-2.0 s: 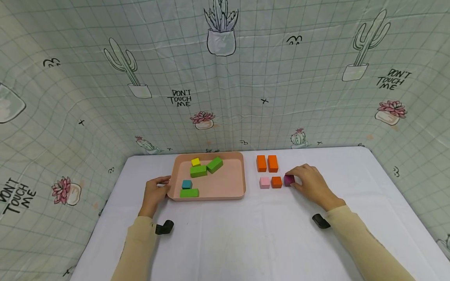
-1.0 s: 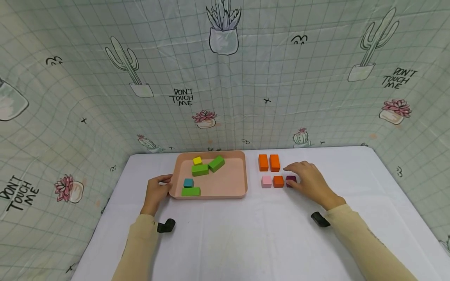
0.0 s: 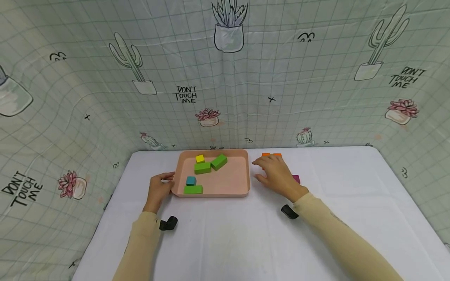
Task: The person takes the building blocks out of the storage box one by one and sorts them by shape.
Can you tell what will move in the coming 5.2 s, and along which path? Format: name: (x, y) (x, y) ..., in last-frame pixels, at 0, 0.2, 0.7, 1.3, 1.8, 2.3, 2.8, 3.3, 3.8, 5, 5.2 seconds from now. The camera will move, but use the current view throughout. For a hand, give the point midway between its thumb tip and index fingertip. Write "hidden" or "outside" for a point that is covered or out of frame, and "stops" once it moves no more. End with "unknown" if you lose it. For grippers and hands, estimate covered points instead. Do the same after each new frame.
green rectangular block: (219, 162) (219, 162) (219, 162) (219, 162) (219, 162) (217, 164) (219, 164) (226, 169) (230, 170) (289, 159) (296, 160)
right hand: (255, 169) (251, 169) (240, 168) (228, 163) (225, 162) (221, 163) (220, 167) (225, 170) (231, 170) (290, 159) (297, 160)

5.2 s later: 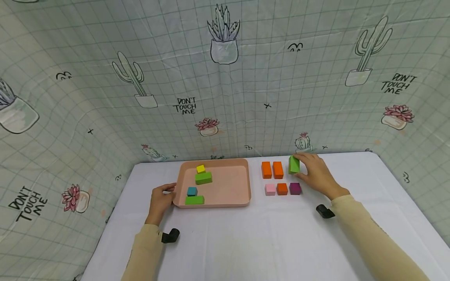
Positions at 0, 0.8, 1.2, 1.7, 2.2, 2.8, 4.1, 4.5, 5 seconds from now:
right hand: (295, 165) (293, 168) (292, 168) (280, 167) (250, 177) (232, 184) (202, 192) (198, 195) (195, 197)

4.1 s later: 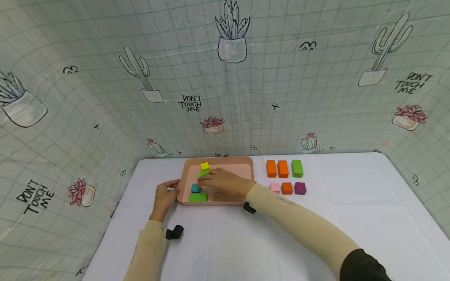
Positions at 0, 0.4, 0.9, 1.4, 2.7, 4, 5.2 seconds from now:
green rectangular block: (198, 197) (198, 197) (199, 198) (202, 196) (231, 179) (294, 172) (316, 170)
right hand: (207, 191) (203, 194) (200, 196) (201, 195) (231, 179) (294, 172) (314, 169)

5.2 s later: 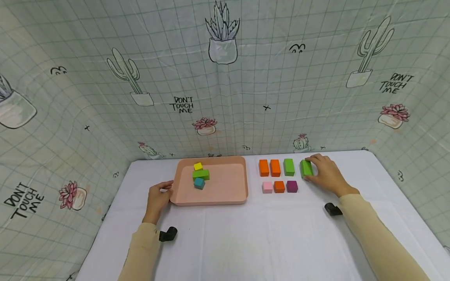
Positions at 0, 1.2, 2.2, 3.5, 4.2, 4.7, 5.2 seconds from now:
right hand: (305, 167) (289, 164) (244, 170) (213, 176) (204, 175) stops

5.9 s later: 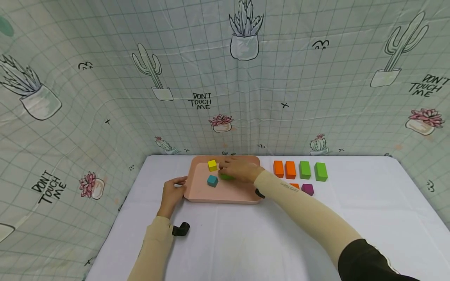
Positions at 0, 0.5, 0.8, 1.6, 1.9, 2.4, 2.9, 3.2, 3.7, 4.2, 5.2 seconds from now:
green rectangular block: (226, 176) (233, 178) (234, 176) (268, 171) (285, 169) (319, 168) (336, 169) (337, 174) stops
right hand: (226, 173) (232, 177) (234, 175) (267, 170) (285, 168) (316, 167) (335, 168) (336, 171) (334, 172) (334, 172) (323, 166)

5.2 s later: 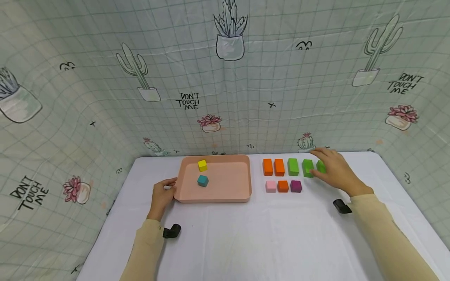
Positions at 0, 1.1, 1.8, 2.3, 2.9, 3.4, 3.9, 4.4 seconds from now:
right hand: (309, 162) (256, 166) (230, 169) (218, 172) (208, 176) (204, 178) (202, 183) (208, 181)

